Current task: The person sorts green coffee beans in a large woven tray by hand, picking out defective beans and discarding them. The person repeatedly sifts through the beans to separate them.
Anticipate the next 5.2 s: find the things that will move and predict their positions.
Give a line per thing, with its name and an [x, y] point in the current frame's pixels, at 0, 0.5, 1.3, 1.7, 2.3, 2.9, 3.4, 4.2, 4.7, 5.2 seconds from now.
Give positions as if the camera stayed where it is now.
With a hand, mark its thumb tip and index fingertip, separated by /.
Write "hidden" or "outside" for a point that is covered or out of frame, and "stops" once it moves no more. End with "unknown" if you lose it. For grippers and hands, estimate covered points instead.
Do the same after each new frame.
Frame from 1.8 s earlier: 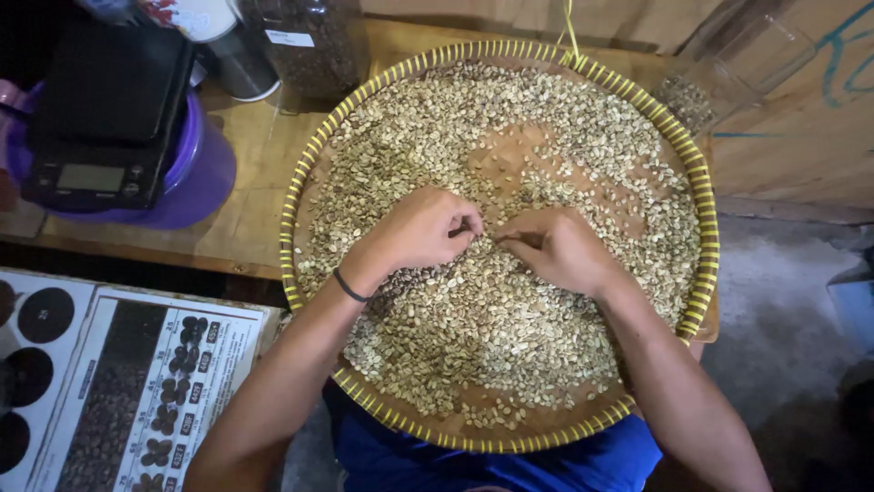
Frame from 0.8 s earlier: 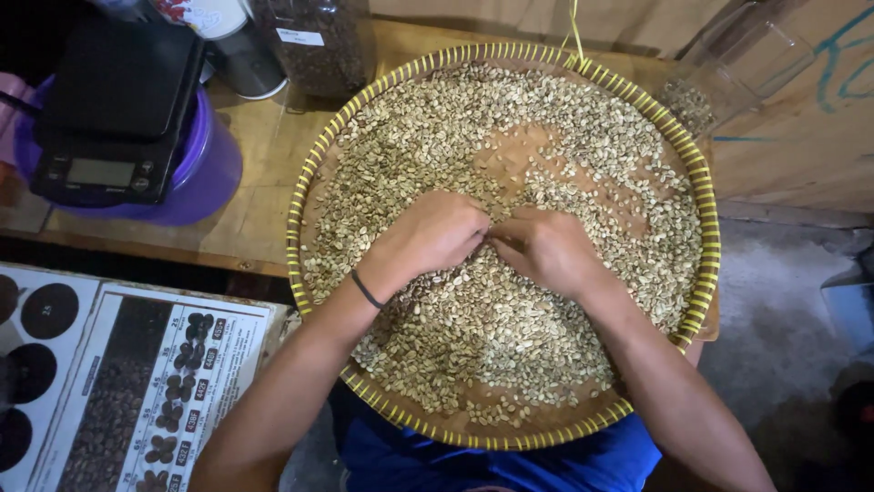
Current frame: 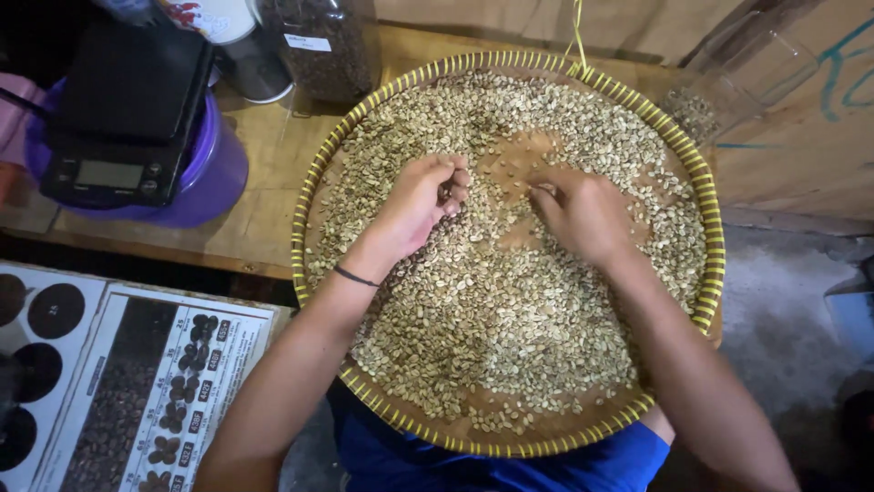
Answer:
left hand: [451, 165]/[463, 163] [473, 209]/[482, 201] [483, 238]/[491, 233] [482, 220]/[477, 221] [491, 203]/[493, 217] [480, 258]/[475, 256] [475, 224]/[472, 237] [470, 193]/[472, 215] [473, 201]/[484, 206] [473, 235]/[470, 235]
right hand: [529, 199]/[520, 188] [497, 192]/[497, 187] [528, 241]/[538, 244] [567, 200]/[552, 196] [527, 241]/[519, 236] [522, 250]/[527, 251] [537, 227]/[513, 221] [532, 218]/[532, 211] [488, 246]/[485, 246] [558, 205]/[555, 195]

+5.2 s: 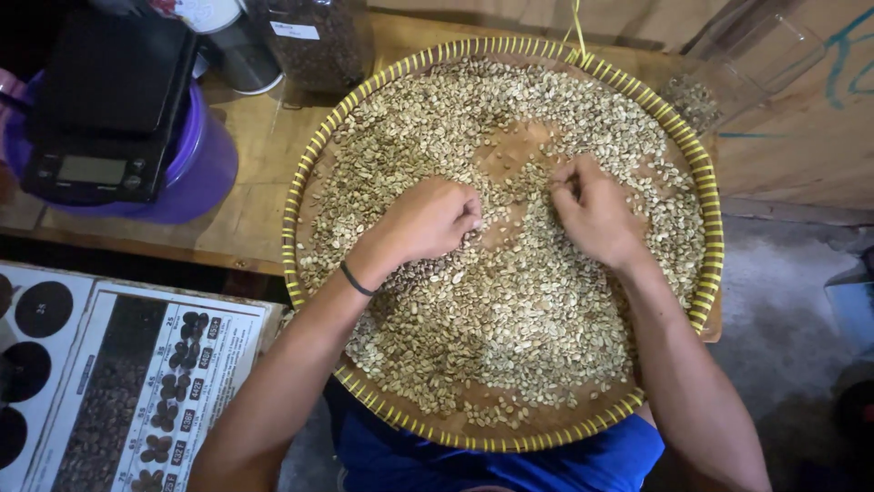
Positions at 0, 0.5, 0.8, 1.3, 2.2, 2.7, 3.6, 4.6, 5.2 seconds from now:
left hand: [468, 230]/[466, 230] [478, 221]/[482, 217] [480, 221]/[483, 218] [477, 215]/[478, 221] [500, 243]/[505, 244] [485, 241]/[489, 247] [474, 259]/[477, 257] [471, 188]/[483, 201] [482, 262]/[479, 259]
right hand: [556, 198]/[553, 188] [519, 214]/[514, 205] [521, 207]/[522, 205] [529, 220]/[516, 210] [564, 200]/[539, 211] [540, 238]/[526, 230] [535, 219]/[530, 217] [555, 223]/[535, 252] [536, 215]/[521, 218]

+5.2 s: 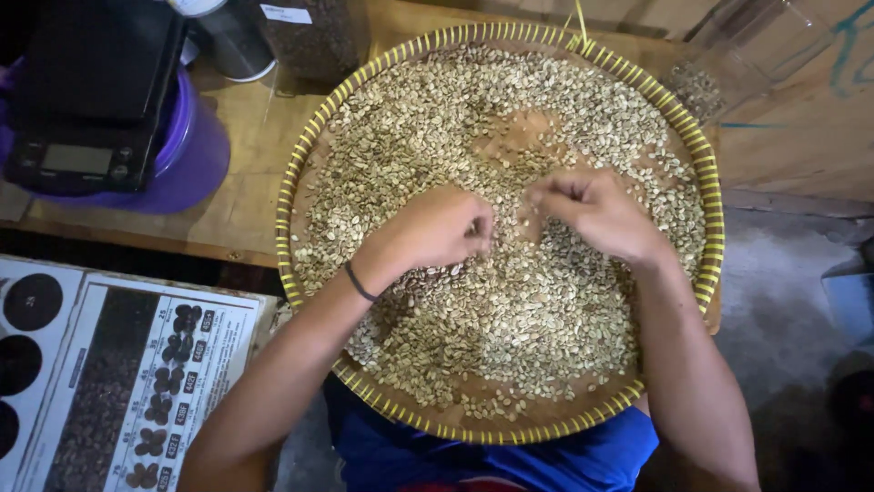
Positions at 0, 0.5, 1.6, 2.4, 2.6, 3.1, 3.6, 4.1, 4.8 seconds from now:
handful of defective coffee beans: hidden [495, 238] [490, 261] hidden hidden hidden hidden hidden hidden
left hand: [479, 254]/[477, 251] [504, 257]/[505, 249] [487, 287]/[486, 279] [488, 241]/[486, 248] [485, 230]/[482, 236] [469, 252]/[469, 247] [472, 279]/[476, 270] [489, 267]/[487, 272] [493, 278]/[493, 275]
right hand: [535, 206]/[519, 209] [523, 222]/[517, 212] [521, 285]/[504, 268] [542, 267]/[535, 264] [546, 251]/[553, 247] [489, 286]/[479, 279] [503, 262]/[510, 263] [555, 242]/[528, 260] [522, 264]/[524, 262]

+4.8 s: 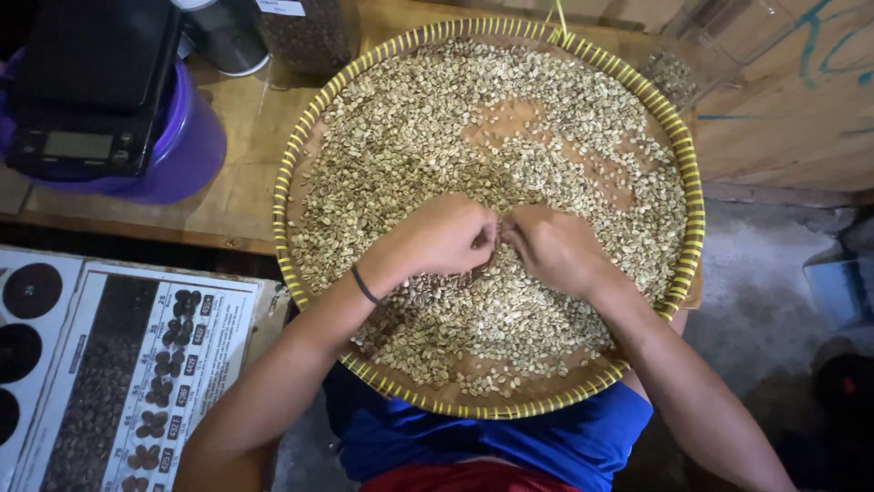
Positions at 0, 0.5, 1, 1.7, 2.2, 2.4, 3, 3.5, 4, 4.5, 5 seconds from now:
handful of defective coffee beans: hidden [444, 195] hidden hidden hidden [448, 214] hidden hidden hidden hidden hidden
left hand: [482, 257]/[482, 256] [463, 163]/[468, 175] [443, 167]/[442, 192] [440, 160]/[440, 204] [450, 190]/[461, 206] [449, 233]/[457, 231] [444, 204]/[444, 200] [437, 169]/[431, 186] [450, 191]/[438, 188] [468, 192]/[456, 188] [472, 193]/[477, 194]
right hand: [510, 245]/[512, 243] [549, 207]/[540, 199] [443, 252]/[425, 254] [476, 252]/[464, 237] [500, 216]/[495, 212] [524, 197]/[513, 175] [495, 218]/[496, 204] [467, 213]/[485, 203] [532, 168]/[526, 156] [508, 191]/[500, 181] [522, 189]/[517, 183]

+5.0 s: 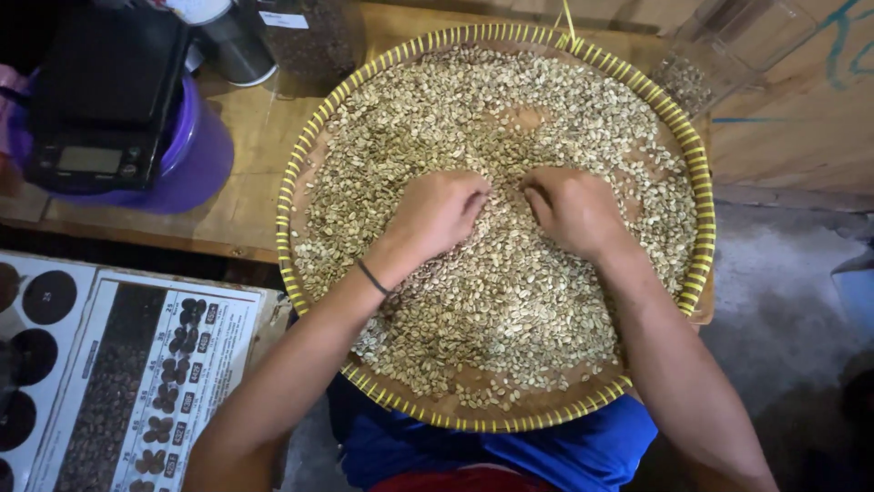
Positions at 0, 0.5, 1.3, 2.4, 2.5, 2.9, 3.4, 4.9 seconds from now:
left hand: [476, 204]/[482, 205] [493, 215]/[494, 218] [460, 160]/[461, 182] [480, 199]/[490, 196] [483, 206]/[491, 203] [476, 209]/[481, 207] [460, 189]/[473, 182] [450, 192]/[457, 183]
right hand: [528, 200]/[522, 194] [521, 201]/[510, 191] [513, 211]/[517, 206] [515, 187]/[515, 190] [517, 204]/[515, 204] [507, 211]/[497, 200] [496, 212]/[497, 208] [487, 206]/[478, 187]

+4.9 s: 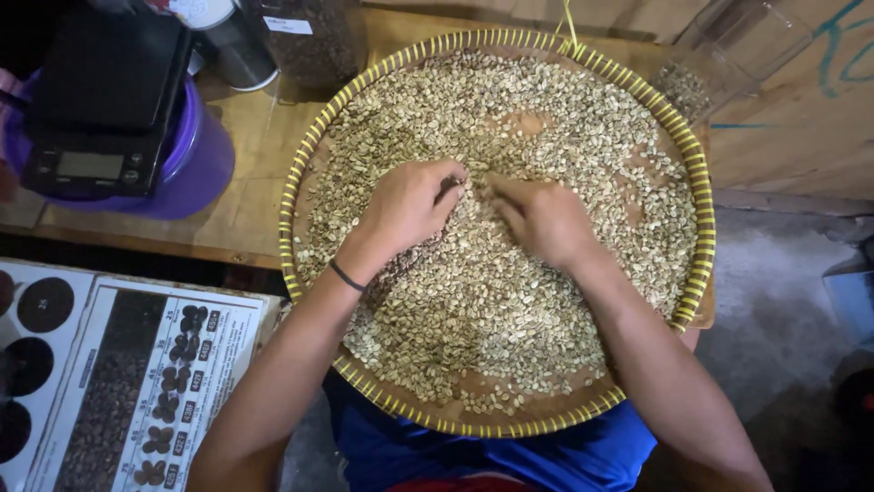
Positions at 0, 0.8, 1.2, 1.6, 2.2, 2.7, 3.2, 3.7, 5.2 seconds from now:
handful of defective coffee beans: hidden hidden hidden hidden [431, 179] [452, 191] [473, 204] [494, 209] hidden
left hand: [455, 199]/[461, 190] [457, 216]/[461, 213] [482, 223]/[485, 225] [471, 222]/[474, 224] [440, 150]/[442, 157] [450, 172]/[468, 189] [465, 167]/[483, 180] [468, 176]/[516, 173] [522, 247]/[507, 185]
right hand: [492, 214]/[482, 194] [511, 212]/[505, 203] [508, 214]/[497, 204] [512, 198]/[515, 179] [507, 202]/[485, 173] [485, 226]/[478, 218] [529, 183]/[515, 201] [505, 188]/[475, 185] [739, 35]/outside

